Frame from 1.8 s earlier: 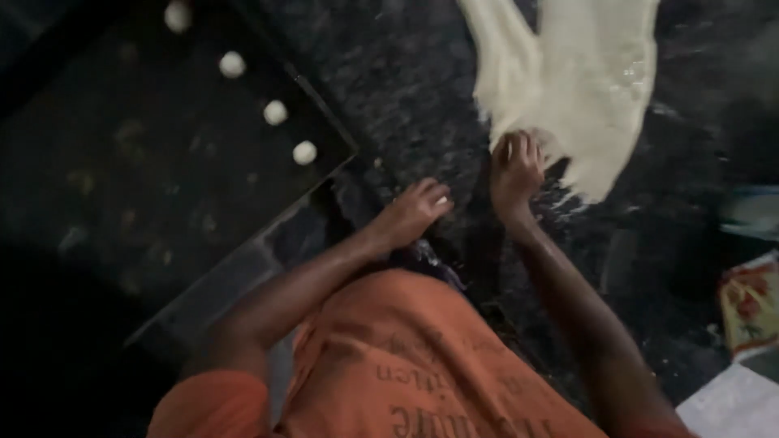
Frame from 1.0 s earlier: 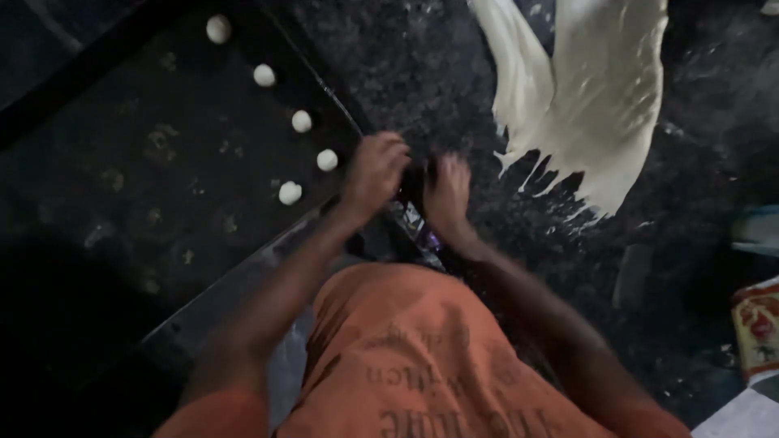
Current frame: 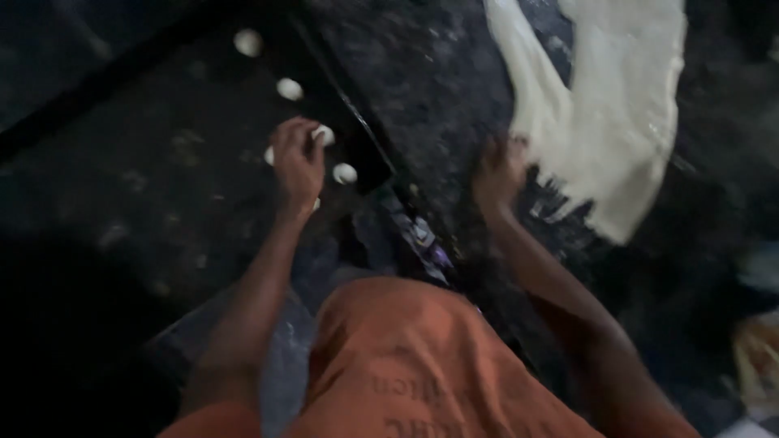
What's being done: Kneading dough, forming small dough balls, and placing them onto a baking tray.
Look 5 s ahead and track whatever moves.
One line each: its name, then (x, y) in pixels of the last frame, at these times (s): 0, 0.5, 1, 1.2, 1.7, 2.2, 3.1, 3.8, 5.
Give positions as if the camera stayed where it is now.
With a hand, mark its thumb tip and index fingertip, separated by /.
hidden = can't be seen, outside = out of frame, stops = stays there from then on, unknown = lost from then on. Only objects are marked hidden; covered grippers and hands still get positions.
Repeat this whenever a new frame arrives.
large stretched dough mass: (609, 109) (615, 85) (589, 93) (589, 93) (628, 100) (612, 98) (612, 98) (650, 106) (593, 98)
small dough ball: hidden (454, 185) (224, 81) (225, 95) stops
small dough ball: hidden hidden hidden hidden (457, 181) (425, 143) (180, 18) (257, 41) (257, 41)
small dough ball: hidden hidden hidden hidden hidden hidden hidden (488, 207) (430, 132)
left hand: (322, 134)/(317, 124) (449, 194)/(462, 183) (215, 67)/(192, 44) (313, 116)/(308, 102) (455, 191)/(457, 183) (419, 152)/(413, 151) (158, 25)/(147, 4) (500, 221)/(507, 211) (436, 152)/(432, 154)
right hand: (489, 146)/(493, 142) (518, 132)/(521, 123) (453, 169)/(460, 167) (466, 133)/(462, 137) (508, 133)/(510, 132) (498, 210)/(504, 205) (504, 183)/(510, 182) (591, 167)/(598, 162) (497, 204)/(502, 199)

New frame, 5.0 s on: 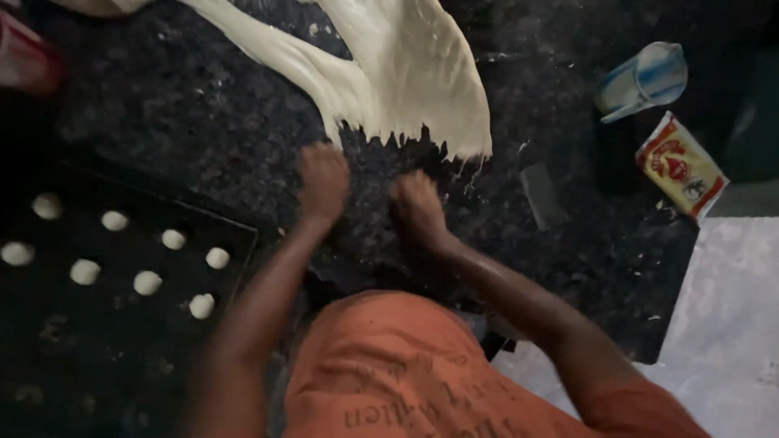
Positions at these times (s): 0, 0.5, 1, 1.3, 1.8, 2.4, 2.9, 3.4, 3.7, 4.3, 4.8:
large stretched dough mass: (408, 73) (408, 73) (408, 73) (408, 73) (408, 73) (404, 102) (343, 82) stops
small dough ball: (323, 164) (355, 180) (206, 286) (83, 394) (129, 400) stops
small dough ball: (408, 195) (449, 194) (377, 225) (97, 347) (136, 361) stops
small dough ball: hidden hidden hidden hidden hidden hidden (405, 206) (338, 168) (308, 196) (313, 206) (306, 218)
small dough ball: hidden hidden hidden hidden hidden hidden hidden hidden (424, 189) (397, 226) (394, 172)
left hand: (338, 178)/(336, 181) (370, 186)/(368, 181) (219, 280)/(211, 274) (97, 376)/(68, 383) (347, 230)/(337, 201) (372, 201)/(364, 173) (406, 187)/(405, 179) (356, 164)/(348, 156) (327, 197)/(324, 202) (327, 199)/(324, 202) (326, 219)/(321, 201)
right hand: (404, 199)/(406, 192) (433, 186)/(432, 179) (370, 228)/(370, 211) (138, 349)/(92, 324) (387, 205)/(385, 198) (470, 179)/(475, 172) (413, 173)/(416, 165) (437, 176)/(440, 171) (406, 205)/(413, 194) (375, 232)/(371, 215) (366, 165)/(373, 151)

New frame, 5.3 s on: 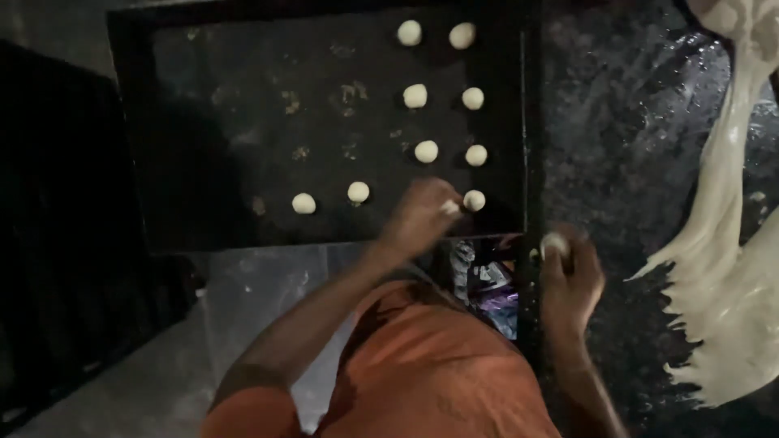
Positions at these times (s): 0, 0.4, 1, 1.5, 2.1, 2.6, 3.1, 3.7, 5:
large stretched dough mass: (736, 268) (736, 268) outside stops
small dough ball: (449, 208) (310, 151) (322, 147) stops
small dough ball: (555, 246) (368, 147) stops
small dough ball: hidden hidden hidden hidden (610, 278) (605, 189) (537, 194) (362, 102) (362, 102)
left hand: (456, 213)/(458, 202) (326, 150)/(312, 130) (624, 272)/(658, 251) (632, 264)/(650, 240) (613, 299)/(618, 290) (622, 204)/(624, 189) (538, 199)/(545, 187) (543, 165)/(547, 159) (597, 196)/(608, 184)
right hand: (554, 250)/(565, 233) (391, 212)/(395, 176) (770, 321)/(774, 322) (688, 285)/(710, 287) (737, 313)/(745, 316) (634, 306)/(643, 316) (609, 302)/(621, 297) (618, 249)/(628, 247) (595, 250)/(600, 250)

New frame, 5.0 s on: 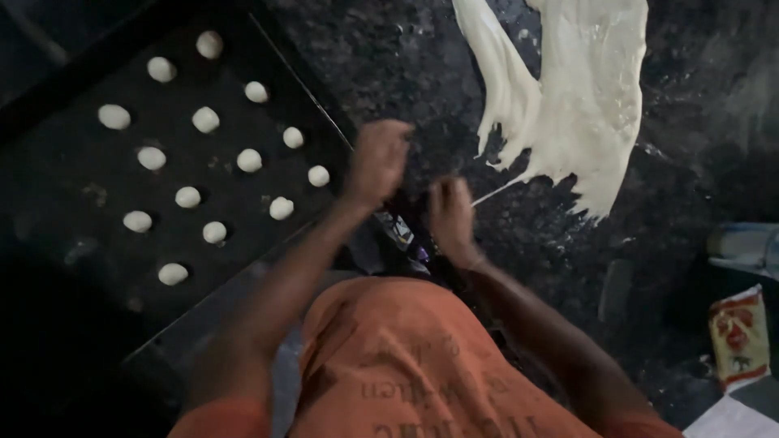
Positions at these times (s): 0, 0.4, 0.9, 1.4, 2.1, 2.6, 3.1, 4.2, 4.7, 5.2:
small dough ball: hidden (456, 150) (409, 114) (259, 181) (100, 185) stops
small dough ball: hidden hidden hidden hidden (375, 147) (248, 146) (83, 150) stops
small dough ball: hidden hidden hidden hidden hidden hidden hidden (404, 150) (439, 124) (341, 200)
small dough ball: hidden hidden hidden hidden hidden hidden hidden (472, 209) (474, 201) (502, 174)
left hand: (403, 141)/(407, 127) (454, 163)/(453, 157) (419, 114)/(416, 105) (306, 163)/(299, 151) (399, 145)/(404, 131) (286, 142)/(285, 137) (117, 153)/(136, 152) (427, 156)/(424, 146) (450, 132)/(449, 125) (349, 206)/(348, 197)
right hand: (435, 185)/(439, 184) (511, 183)/(515, 178) (496, 201)/(499, 198) (455, 224)/(462, 220) (438, 176)/(439, 167) (460, 221)/(468, 217) (458, 182)/(462, 177) (474, 203)/(479, 200) (461, 208)/(463, 191) (483, 154)/(479, 157)

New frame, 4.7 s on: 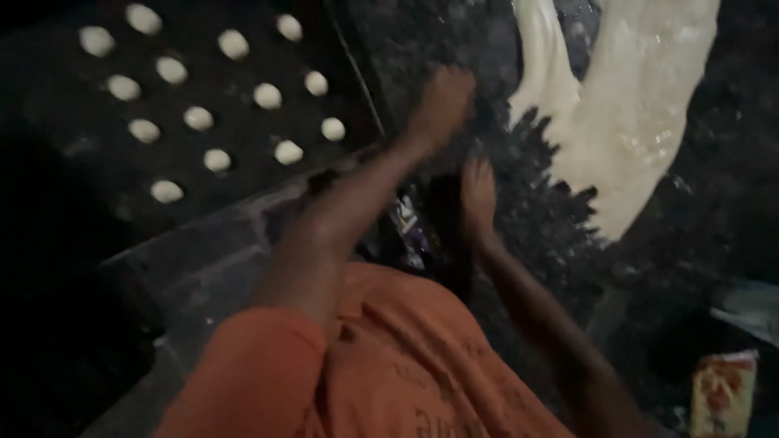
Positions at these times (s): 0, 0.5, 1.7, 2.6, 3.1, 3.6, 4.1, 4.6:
large stretched dough mass: (627, 103) (627, 103) (627, 103) (627, 103) (619, 78) (598, 54) stops
small dough ball: (453, 88) (328, 159) (41, 256) stops
small dough ball: (476, 176) (506, 152) (105, 236) stops
small dough ball: hidden hidden hidden hidden (462, 170) (439, 132) (383, 151) (41, 129)
left hand: (464, 99)/(464, 90) (347, 163)/(347, 153) (280, 146)/(277, 130) (462, 118)/(466, 81) (453, 185)/(462, 177) (449, 147)/(444, 144) (404, 153)/(410, 136) (39, 114)/(54, 119)
right hand: (463, 181)/(467, 163) (495, 126)/(490, 130) (371, 130)/(373, 126) (494, 88)/(502, 94) (554, 136)/(560, 135) (483, 189)/(486, 185) (485, 136)/(489, 145) (467, 153)/(472, 149)

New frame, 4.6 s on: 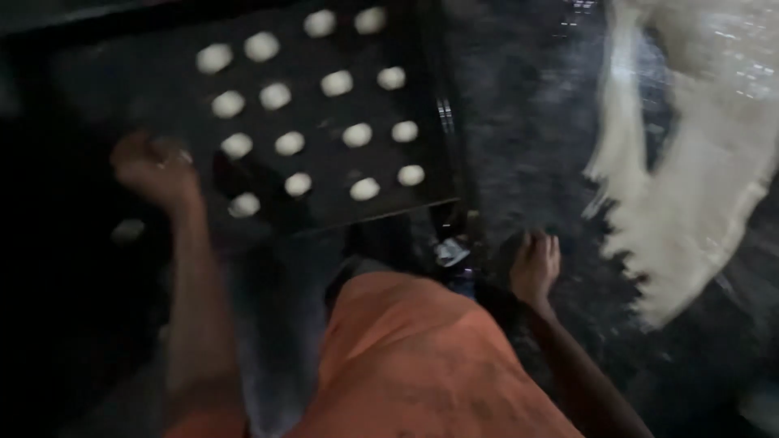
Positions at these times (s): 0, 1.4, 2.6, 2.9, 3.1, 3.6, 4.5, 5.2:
large stretched dough mass: (688, 164) (688, 164) (688, 164) (688, 164) (702, 178) (758, 209) (706, 189) (706, 189)
small dough ball: (168, 156) (171, 192) stops
small dough ball: (536, 249) (165, 149) stops
small dough ball: hidden hidden (172, 88) (153, 93) stops
small dough ball: hidden hidden hidden (503, 221) (515, 237) (535, 195) (428, 228) (89, 187)
left hand: (158, 138)/(168, 144) (212, 134)/(209, 127) (187, 84)/(153, 74) (447, 164)/(452, 145) (524, 247)/(532, 232) (537, 202)/(539, 192) (434, 234)/(438, 216) (165, 150)/(159, 145)
right hand: (527, 235)/(532, 231) (568, 198)/(548, 211) (563, 242)/(569, 243) (512, 200)/(515, 203) (624, 185)/(628, 181) (592, 217)/(593, 214) (564, 209)/(565, 216) (541, 184)/(545, 182)

